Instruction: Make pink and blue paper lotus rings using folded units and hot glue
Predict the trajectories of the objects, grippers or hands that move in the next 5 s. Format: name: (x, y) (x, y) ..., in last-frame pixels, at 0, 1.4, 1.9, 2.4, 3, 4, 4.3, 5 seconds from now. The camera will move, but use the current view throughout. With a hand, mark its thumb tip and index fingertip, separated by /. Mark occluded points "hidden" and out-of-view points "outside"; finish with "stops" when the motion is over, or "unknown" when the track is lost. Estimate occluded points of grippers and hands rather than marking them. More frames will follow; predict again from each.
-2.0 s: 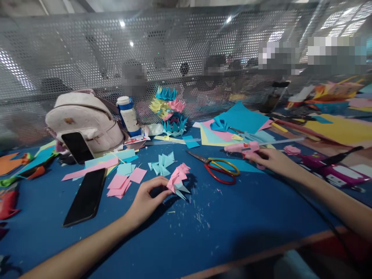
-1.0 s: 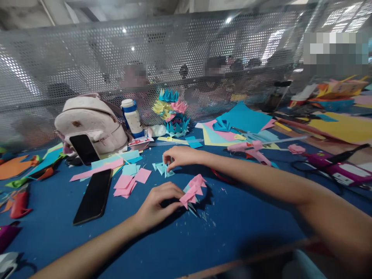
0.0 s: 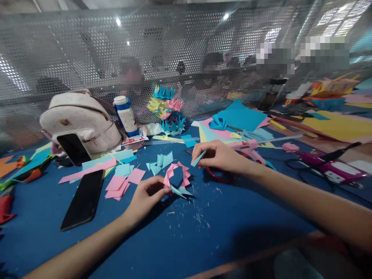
pink and blue paper lotus ring: (177, 179) (182, 186) stops
light blue folded paper unit: (198, 159) (193, 195) (191, 193) (191, 194) (191, 193) (188, 189) (188, 188) (188, 185)
left hand: (171, 189)/(170, 190) (173, 194)/(175, 195) (173, 194)/(175, 195) (173, 194)/(174, 195) (172, 194)/(174, 196) (176, 197)/(177, 199) (177, 196)/(177, 199) (180, 203)/(182, 200)
right hand: (193, 164)/(192, 165) (188, 195)/(184, 194) (191, 189)/(187, 188) (186, 183)/(185, 184) (185, 184)/(186, 185) (191, 184)/(189, 188) (191, 189)/(190, 190) (191, 191)/(190, 191)

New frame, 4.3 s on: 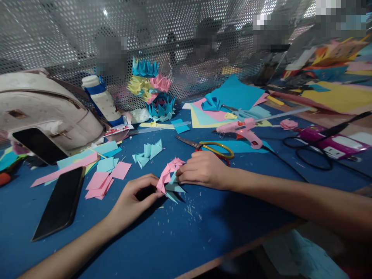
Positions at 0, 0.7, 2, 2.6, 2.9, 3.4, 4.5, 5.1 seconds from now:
pink and blue paper lotus ring: (171, 177) (170, 177) (172, 183) (167, 174) (156, 160) (162, 166) (166, 179) (169, 189)
left hand: (164, 191)/(164, 193) (168, 198)/(171, 194) (163, 195)/(176, 192) (161, 186)/(168, 186) (155, 170)/(153, 175) (158, 173)/(153, 180) (162, 191)/(172, 191) (164, 202)/(173, 198)
right hand: (180, 180)/(180, 181) (181, 183)/(180, 181) (182, 174)/(184, 178) (185, 159)/(182, 156) (187, 163)/(178, 156) (180, 171)/(175, 166) (180, 180)/(178, 182) (183, 189)/(181, 189)

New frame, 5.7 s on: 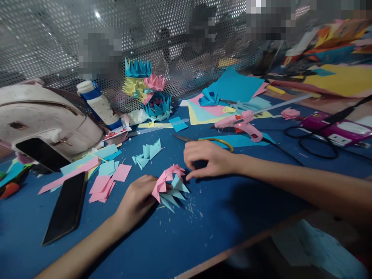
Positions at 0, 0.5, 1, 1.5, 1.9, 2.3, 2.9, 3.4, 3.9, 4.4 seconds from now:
pink and blue paper lotus ring: (170, 187) (166, 177) (160, 165) (162, 164) (162, 163) (170, 194) (173, 194) (173, 193) (173, 194) (176, 200)
left hand: (162, 192)/(171, 191) (164, 184)/(167, 187) (164, 177)/(160, 180) (167, 177)/(161, 179) (166, 176)/(160, 180) (164, 200)/(167, 202) (165, 198)/(167, 204) (162, 194)/(167, 202) (163, 200)/(167, 203) (162, 205)/(173, 201)
right hand: (188, 183)/(191, 173) (180, 183)/(183, 178) (177, 171)/(177, 171) (178, 168)/(180, 168) (177, 171)/(176, 169) (185, 184)/(191, 189) (188, 179)/(185, 183) (186, 180)/(188, 187) (186, 180)/(188, 188) (184, 176)/(180, 183)

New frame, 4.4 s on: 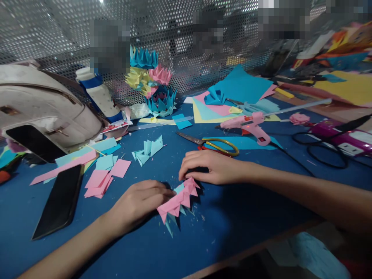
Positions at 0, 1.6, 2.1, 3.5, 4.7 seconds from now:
scissors with red and yellow handles: (210, 144) (210, 144) (210, 144) (178, 141) (157, 166)
left hand: (164, 206)/(174, 202) (167, 201)/(169, 208) (165, 207)/(178, 202) (165, 213)/(177, 207) (166, 208)/(176, 205)
right hand: (188, 177)/(183, 183) (182, 177)/(183, 182) (184, 179)/(183, 181) (182, 152)/(183, 142) (165, 179)/(169, 166)

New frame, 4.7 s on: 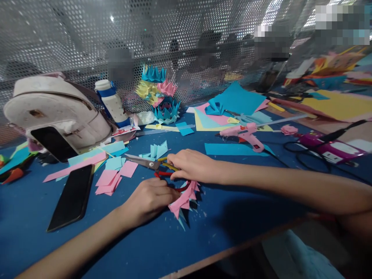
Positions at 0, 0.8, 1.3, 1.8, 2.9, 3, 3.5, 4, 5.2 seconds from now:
pink and blue paper lotus ring: (185, 200) (184, 198) (185, 198) (183, 196) (166, 163) (165, 160) (167, 160) (170, 164) (170, 168)
scissors with red and yellow handles: (163, 167) (164, 168) (162, 168) (163, 166) (193, 141) (198, 147) (203, 148) stops
left hand: (173, 202)/(181, 202) (174, 201)/(181, 202) (175, 197)/(181, 200) (176, 196)/(181, 199) (165, 175)/(164, 175) (164, 172)/(161, 174) (164, 166)/(164, 168) (175, 172)/(173, 168) (166, 175)/(170, 178)
right hand: (171, 179)/(174, 168) (170, 178)/(175, 168) (171, 178)/(172, 169) (171, 173)/(174, 167) (198, 147)/(204, 144) (203, 149)/(208, 149) (180, 171)/(180, 168) (179, 179)/(183, 177) (186, 177)/(182, 176)

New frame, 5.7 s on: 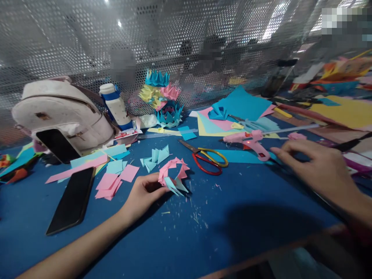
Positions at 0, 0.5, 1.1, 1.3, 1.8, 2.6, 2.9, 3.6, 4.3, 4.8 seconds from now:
pink and blue paper lotus ring: (173, 175) (173, 177) (163, 168) (165, 169) stops
pink hot glue gun: (249, 139) (241, 140) (203, 159) (206, 168) stops
left hand: (172, 186)/(175, 185) (170, 185)/(173, 189) (161, 178)/(165, 181) (163, 180)/(166, 182) stops
right hand: (272, 148)/(282, 156) (239, 149)/(245, 152) (203, 169)/(208, 168) (201, 174)/(211, 175) (203, 174)/(214, 175) (203, 174)/(212, 177) (203, 173)/(213, 175) (202, 175)/(207, 177) (202, 176)/(214, 178) (203, 174)/(215, 176)

